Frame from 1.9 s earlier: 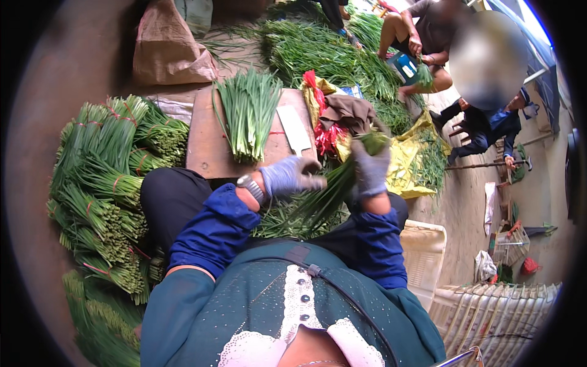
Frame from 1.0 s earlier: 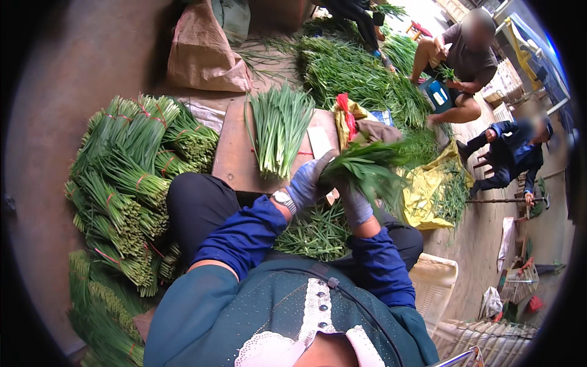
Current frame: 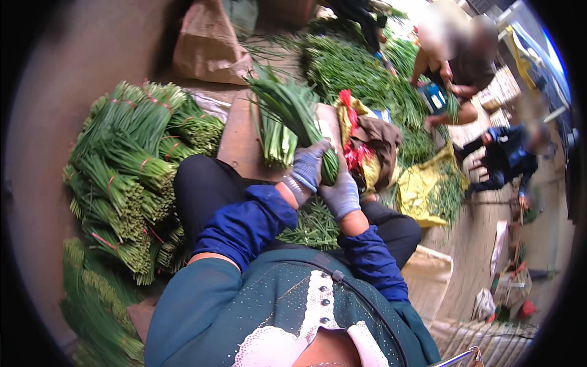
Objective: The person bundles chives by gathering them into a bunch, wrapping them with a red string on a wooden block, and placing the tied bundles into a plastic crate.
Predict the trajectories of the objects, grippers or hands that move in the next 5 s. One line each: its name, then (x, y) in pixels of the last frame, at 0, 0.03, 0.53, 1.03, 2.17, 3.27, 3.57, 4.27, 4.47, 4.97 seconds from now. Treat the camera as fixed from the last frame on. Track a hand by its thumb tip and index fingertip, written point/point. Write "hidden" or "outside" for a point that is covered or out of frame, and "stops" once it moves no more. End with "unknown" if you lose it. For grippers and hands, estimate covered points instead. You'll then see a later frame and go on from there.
bunch of green chives: (295, 115) (294, 111) (307, 86) (283, 106) (288, 116) (292, 112) (291, 107) (287, 105) (288, 106) (292, 109)
red string: hidden hidden hidden hidden (304, 148) (299, 137) (282, 140) (275, 138) (273, 136) (279, 133)
left hand: (327, 143)/(329, 142) (328, 141)/(328, 141) (253, 124)/(249, 135) (288, 132)/(269, 145) (293, 144)/(261, 139) (294, 151)/(264, 137) (287, 151)/(270, 140) (292, 152)/(274, 143) (294, 153)/(273, 141) (281, 142)/(277, 142)
right hand: (319, 180)/(339, 156) (320, 179)/(336, 157) (304, 127)/(305, 126) (282, 144)/(290, 159) (310, 151)/(311, 144) (299, 145)/(299, 145) (290, 142)/(291, 138) (281, 137)/(280, 134) stops

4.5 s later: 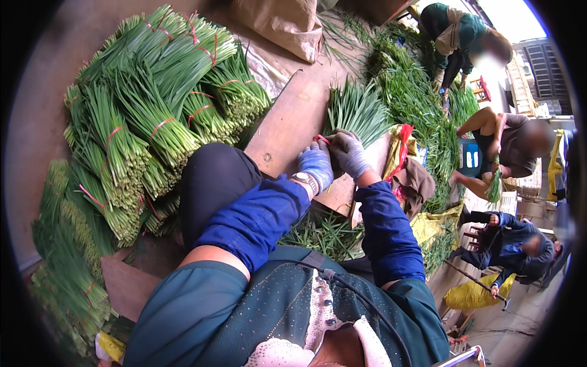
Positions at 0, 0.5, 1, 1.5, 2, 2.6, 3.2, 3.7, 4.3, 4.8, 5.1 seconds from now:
left hand: (335, 167)/(320, 144) (327, 148)/(321, 145) (316, 140)/(311, 136) (309, 136)/(305, 134) (323, 136)/(319, 136) (312, 132)/(313, 135) (312, 140)/(312, 134) (313, 141)/(313, 132) (312, 138)/(313, 136) (313, 133)/(313, 130) (318, 135)/(318, 132)
right hand: (332, 148)/(331, 144) (332, 144)/(334, 143) (332, 147)/(332, 144) (328, 146)/(328, 142) (335, 146)/(335, 141) (327, 145)/(328, 142) (326, 145)/(325, 142) (324, 145)/(325, 141) (319, 142)/(322, 141) (312, 147)/(314, 130) (320, 149)/(320, 139)

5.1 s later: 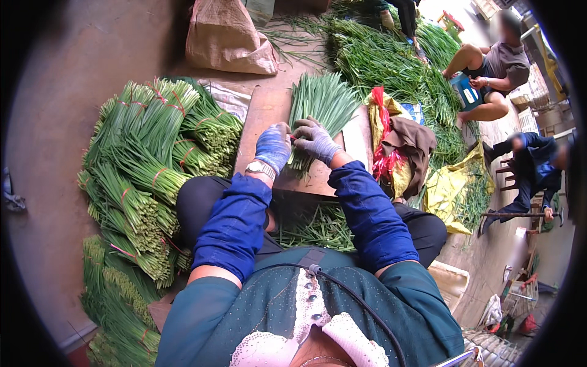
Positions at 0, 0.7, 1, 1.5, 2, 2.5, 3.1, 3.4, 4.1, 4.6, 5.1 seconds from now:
red string: (293, 139) (305, 139) (303, 130) (306, 143) (309, 141) (304, 139) hidden hidden hidden hidden (303, 141)
left hand: (286, 134)/(286, 132) (312, 157)/(278, 135) (307, 153)/(279, 122) (310, 158)/(281, 127) (301, 139)/(301, 134) (298, 133)/(292, 126) (305, 140)/(290, 125) (308, 137)/(301, 128) (319, 146)/(319, 145) (314, 144)/(318, 144) (280, 129)/(274, 127)
right hand: (296, 146)/(293, 138) (312, 136)/(313, 137) (302, 133)/(302, 131) (318, 132)/(315, 133) (310, 129)/(309, 129) (310, 135)/(309, 135) (316, 133)/(315, 133) (323, 133)/(322, 134) (323, 132)/(321, 132) (324, 137)/(322, 138) (338, 148)/(340, 152)

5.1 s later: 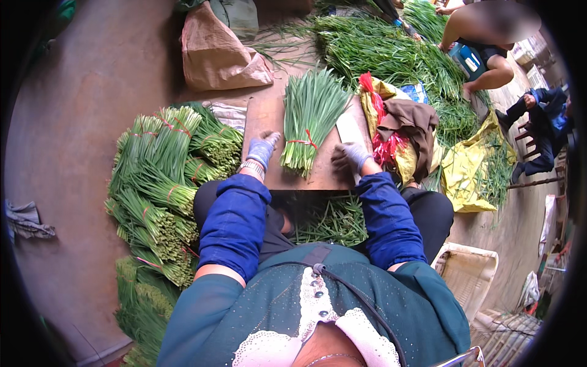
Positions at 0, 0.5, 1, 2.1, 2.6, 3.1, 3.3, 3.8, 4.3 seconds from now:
bunch of green chives: (310, 117) (315, 103) (308, 92) (272, 157) (330, 108) (319, 121) (322, 120) (312, 119) (309, 118)
red string: (303, 142) (312, 147) (319, 162) hidden (301, 160) (301, 152) (306, 148) (296, 142) (289, 139)
left hand: (279, 135)/(275, 134) (309, 143)/(302, 134) (303, 150)/(305, 139) (277, 141)/(293, 142) (280, 122)/(290, 136) (304, 176)/(282, 141) (306, 168)/(286, 136) (303, 164)/(280, 138) (296, 158)/(280, 142)
right hand: (336, 143)/(339, 146) (313, 149)/(315, 135) (319, 158)/(322, 131) (309, 152)/(310, 137) (291, 172)/(293, 168) (309, 162)/(314, 156) (306, 159)/(310, 156) (317, 151)/(321, 148) (296, 156)/(302, 154)

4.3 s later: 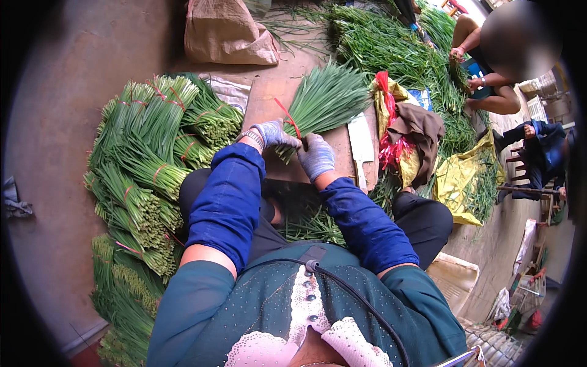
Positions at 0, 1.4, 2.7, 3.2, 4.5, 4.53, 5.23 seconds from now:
bunch of green chives: (319, 106) (326, 104) (334, 104) (343, 113) (354, 116) (354, 116) (333, 110)
red string: (293, 125) (293, 127) (315, 151) hidden (321, 166) (321, 167) (312, 133)
left hand: (298, 147)/(280, 126) (299, 152)/(271, 115) (296, 145)/(286, 130) (312, 161)/(297, 137) (308, 152)/(303, 137) (308, 152)/(303, 137) (301, 149)/(285, 123)
right hand: (299, 145)/(305, 143) (303, 140)/(305, 131) (298, 126)/(301, 123) (307, 132)/(315, 129) (322, 127)/(327, 125) (322, 126)/(327, 124) (332, 130)/(334, 128)

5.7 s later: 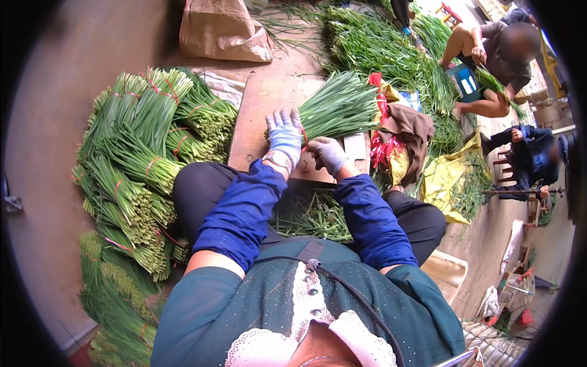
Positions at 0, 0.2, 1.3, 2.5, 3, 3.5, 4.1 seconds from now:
bunch of green chives: (328, 110) (324, 105) (322, 99) (323, 105) stops
red string: (304, 134) (298, 132) (288, 117) (300, 133) (293, 124) (290, 124) (306, 132)
left hand: (297, 135)/(292, 110) (296, 148)/(283, 107) (284, 129)/(271, 98) (301, 140)/(292, 105) (300, 127)/(304, 133) (307, 144)/(309, 141) (284, 119)/(287, 126)
right hand: (308, 145)/(308, 150) (317, 132)/(316, 142) (293, 114)/(290, 118) (316, 129)/(316, 135) (311, 123)/(310, 128) (311, 138)/(301, 138) (361, 138)/(355, 138)

